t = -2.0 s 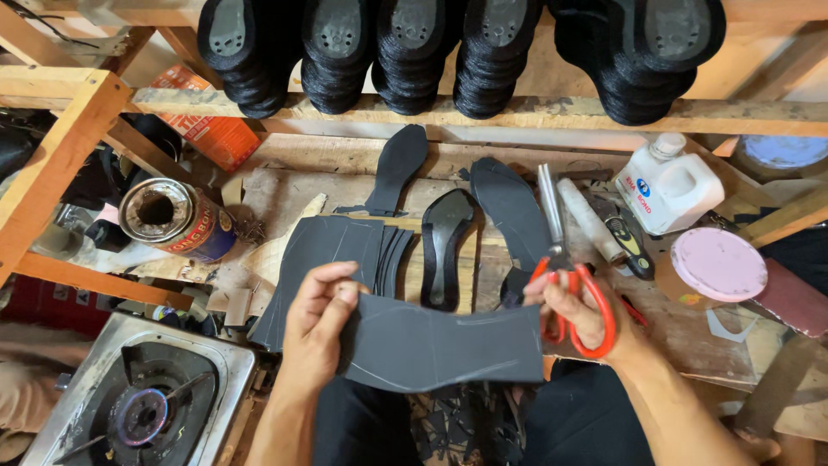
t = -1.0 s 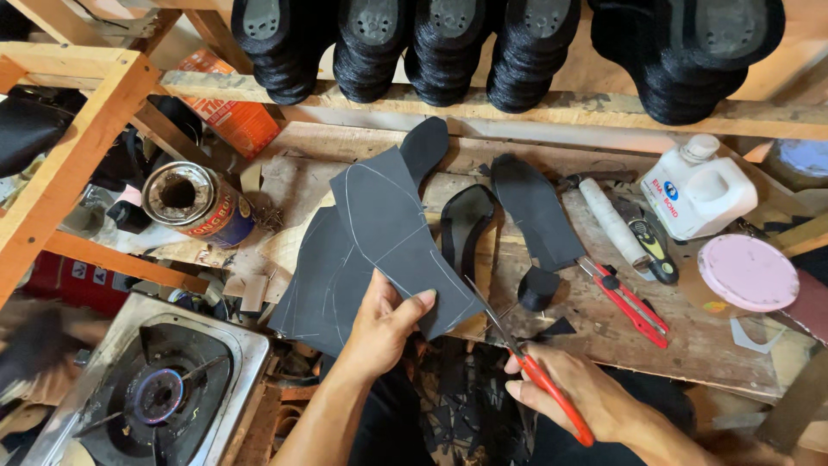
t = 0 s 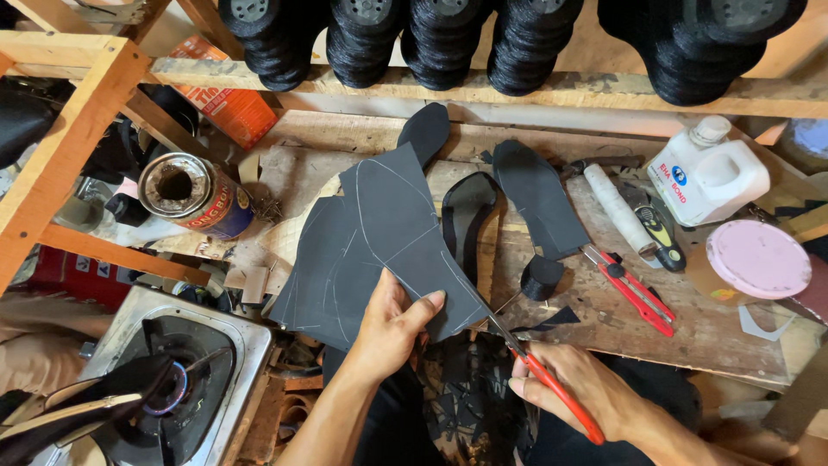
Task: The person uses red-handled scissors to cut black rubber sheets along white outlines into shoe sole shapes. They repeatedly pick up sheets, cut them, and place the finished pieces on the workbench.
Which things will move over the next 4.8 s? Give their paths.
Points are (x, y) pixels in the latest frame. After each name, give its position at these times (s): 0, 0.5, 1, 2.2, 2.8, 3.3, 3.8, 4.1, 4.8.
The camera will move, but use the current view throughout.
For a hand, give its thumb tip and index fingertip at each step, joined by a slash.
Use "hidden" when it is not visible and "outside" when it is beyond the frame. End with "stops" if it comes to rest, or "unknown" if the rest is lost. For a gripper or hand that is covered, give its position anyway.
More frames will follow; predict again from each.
red-handled scissors: (525, 357) (531, 360) (526, 361) (528, 364) (523, 369) (528, 375) (535, 385) (532, 387) (533, 399)
black rubber sheet with white sole outline: (408, 242) (409, 243) (426, 255) (437, 279) (437, 283) (440, 287) (447, 297) (445, 298) (443, 305)
left hand: (440, 296)/(427, 248) (441, 297)/(429, 251) (453, 313)/(440, 262) (455, 318)/(443, 285) (452, 323)/(442, 289) (458, 325)/(449, 294) (452, 317)/(443, 292) (454, 316)/(445, 296) (444, 307)/(434, 289)
right hand: (517, 387)/(527, 379) (525, 389)/(549, 387) (516, 388)/(530, 384) (510, 384)/(512, 378) (500, 389)/(511, 383) (508, 391)/(510, 384) (504, 390)/(494, 368) (501, 387)/(494, 360) (497, 393)/(494, 378)

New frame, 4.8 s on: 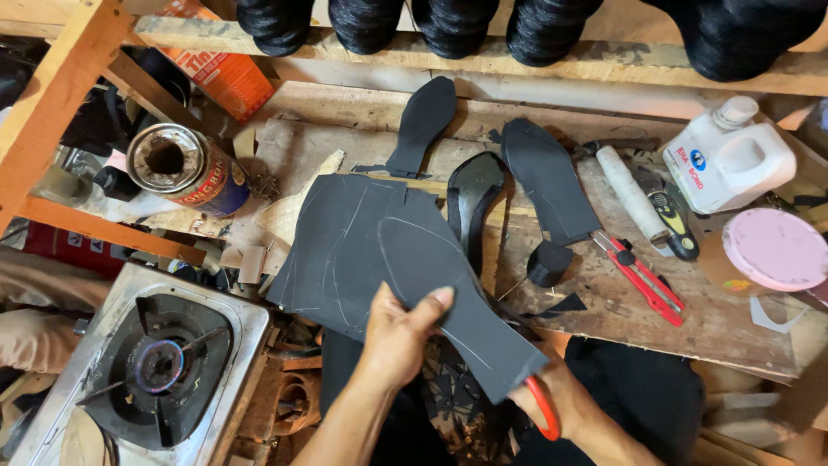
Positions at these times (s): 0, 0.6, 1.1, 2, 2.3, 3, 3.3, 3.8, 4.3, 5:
red-handled scissors: (534, 386) (536, 402) (518, 359) (510, 317) (507, 312) (513, 320) (514, 326) (515, 322) (515, 325) (518, 331)
black rubber sheet with white sole outline: (446, 290) (458, 302) (461, 316) (447, 287) (453, 294) (458, 315) (456, 322) (460, 336) (457, 340) (440, 340)
left hand: (448, 292)/(438, 274) (444, 291)/(431, 262) (451, 303)/(438, 265) (441, 259)/(433, 223) (446, 260)/(435, 224) (454, 279)/(450, 241) (452, 283)/(449, 248) (459, 299)/(458, 257) (462, 302)/(462, 258) (453, 297)/(457, 269)
right hand: (498, 379)/(495, 364) (493, 370)/(495, 376) (494, 355)/(490, 369) (500, 340)/(510, 354) (493, 333)/(495, 338) (494, 340)/(517, 347) (499, 348)/(513, 358) (496, 341)/(491, 328) (500, 348)/(516, 354) (510, 358)/(516, 367)

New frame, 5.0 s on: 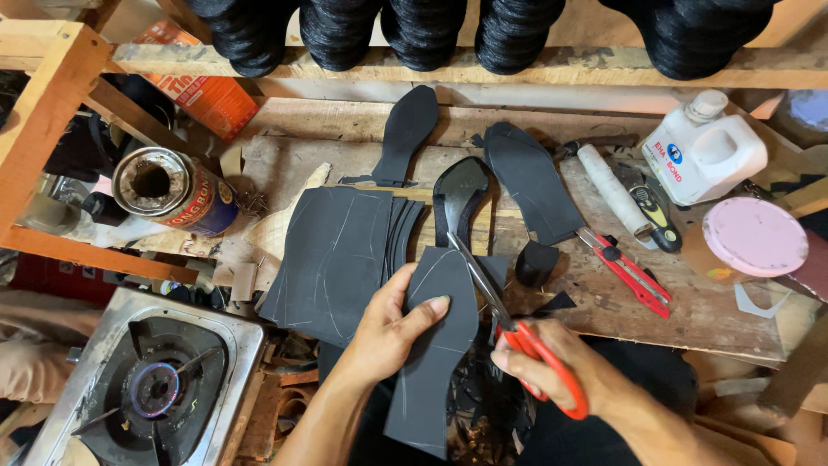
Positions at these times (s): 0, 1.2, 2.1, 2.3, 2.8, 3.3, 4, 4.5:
red-handled scissors: (511, 331) (528, 344) (504, 338) (495, 328) (507, 339) (522, 354) (510, 346) (519, 356)
black rubber sheet with white sole outline: (433, 346) (423, 365) (380, 277) (378, 281) (384, 274) (391, 268) (401, 265) (405, 262)
left hand: (444, 302)/(447, 274) (444, 335)/(458, 303) (444, 278)/(437, 262) (446, 283)/(440, 269) (450, 291)/(445, 279) (453, 299)/(452, 285) (454, 292)/(440, 272) (456, 299)/(443, 272)
right hand: (504, 360)/(512, 368) (523, 379)/(537, 374) (485, 359)/(500, 371) (477, 351)/(484, 355) (498, 368)/(506, 374) (512, 382)/(530, 390) (499, 371)/(507, 377) (510, 381)/(536, 395)

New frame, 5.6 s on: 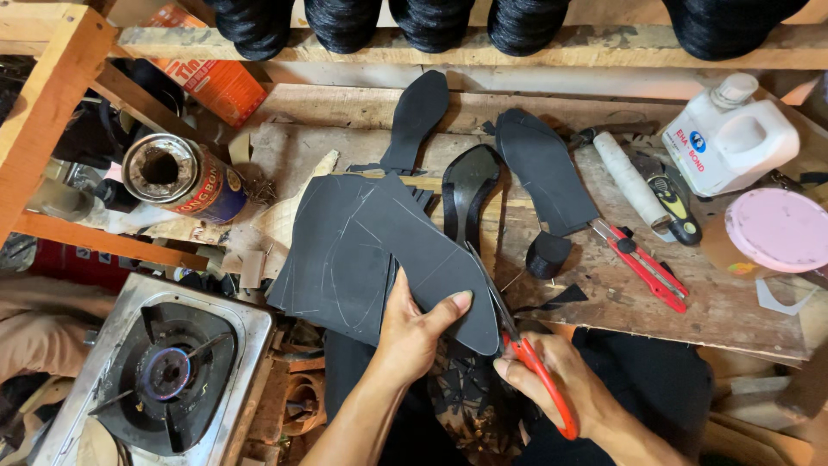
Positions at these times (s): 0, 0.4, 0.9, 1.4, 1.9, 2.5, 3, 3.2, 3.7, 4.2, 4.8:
red-handled scissors: (516, 343) (530, 354) (514, 340) (523, 356) (516, 345) (517, 341) (516, 341) (517, 342) (529, 353) stops
black rubber sheet with white sole outline: (428, 263) (434, 268) (450, 288) (447, 296) (466, 328) (481, 350) (482, 351) (477, 349) (415, 358) stops
left hand: (465, 297)/(446, 257) (460, 307)/(448, 260) (461, 301)/(445, 254) (448, 289)/(434, 243) (462, 303)/(448, 257) (461, 294)/(441, 242) (463, 300)/(442, 247) (460, 298)/(450, 255) (454, 312)/(461, 306) (458, 317)/(459, 322) (457, 318)/(453, 326)
right hand: (503, 364)/(516, 378) (520, 379)/(551, 391) (504, 365)/(503, 360) (510, 377)/(541, 386) (506, 366)/(507, 363) (505, 359)/(504, 355) (510, 357)/(504, 362) (512, 361)/(511, 361) (521, 384)/(522, 371) stops

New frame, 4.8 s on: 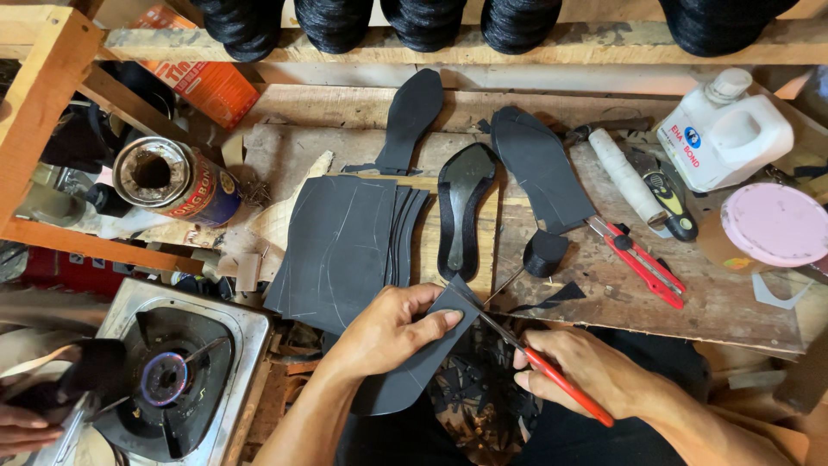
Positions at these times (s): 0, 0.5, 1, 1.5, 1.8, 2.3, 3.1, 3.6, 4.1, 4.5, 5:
red-handled scissors: (527, 351) (532, 359) (534, 363) (668, 235) (651, 258) (647, 265) (640, 255) (634, 221) (641, 218) stops
black rubber sheet with white sole outline: (415, 356) (413, 359) (416, 362) (479, 191) (531, 162) (540, 170) (540, 170) (540, 170) (532, 159) (536, 159) (446, 259)
black molded shoe sole with grey center: (461, 211) (461, 211) (461, 211) (461, 211) (461, 211) (461, 211) (461, 211) (461, 211) (470, 207) (434, 246) (428, 268)
left hand: (455, 318)/(451, 326) (455, 324)/(454, 326) (454, 329)/(450, 339) (445, 253)/(440, 217) (520, 218)/(514, 198) (403, 226)/(382, 199) (398, 234)/(360, 201) (458, 191)/(426, 163) (474, 162)/(466, 139) (421, 242)/(416, 210) (413, 250)/(412, 226)
right hand: (520, 384)/(524, 367) (521, 383)/(543, 384) (522, 386)/(556, 387) (634, 248)/(637, 264) (619, 263)/(630, 264) (617, 267)/(630, 267) (608, 264)/(626, 263) (630, 243)/(666, 241) (532, 208)/(555, 174) (535, 198)/(556, 152) (473, 312)/(480, 267)

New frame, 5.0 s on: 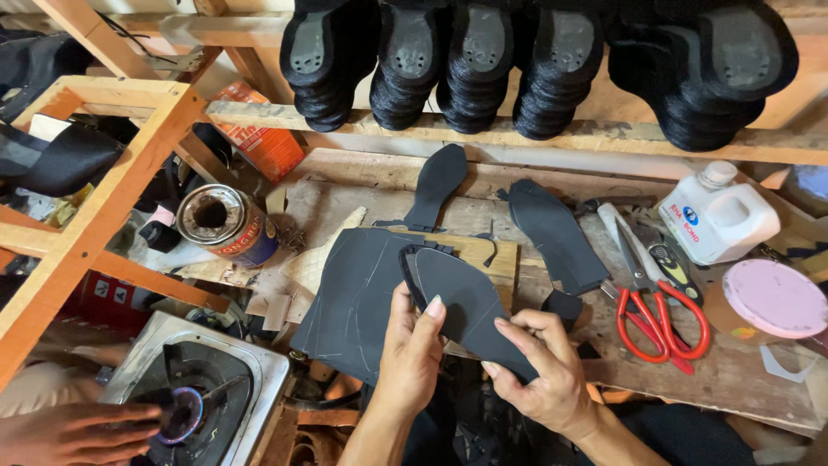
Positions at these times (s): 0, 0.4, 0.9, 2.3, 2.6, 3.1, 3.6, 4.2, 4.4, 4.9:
black rubber sheet with white sole outline: (468, 309) (458, 310) (458, 318) (463, 317) (468, 332) (470, 346) (453, 311) (443, 300) stops
black molded shoe sole with grey center: (459, 311) (453, 312) (451, 318) (469, 329) (471, 336) (473, 350) (466, 329) (454, 316) (455, 315) (455, 322)
small black heel block: (561, 309) (561, 309) (561, 309) (561, 309) (561, 309) (561, 309) (561, 309) (558, 314) (557, 305) (542, 274)
left hand: (437, 300)/(435, 278) (430, 305)/(434, 283) (429, 314)/(436, 293) (429, 290)/(445, 282) (443, 312)/(451, 292) (442, 339)/(422, 281) (483, 366)/(476, 318) (470, 344)/(458, 299) stops
right hand: (491, 364)/(500, 319) (480, 362)/(488, 317) (482, 368)/(491, 326) (503, 373)/(495, 344) (511, 384)/(511, 357) (514, 404)/(513, 370) (507, 363)/(496, 338) (566, 339)/(549, 291) (569, 322)/(564, 289) (555, 301)/(542, 250)

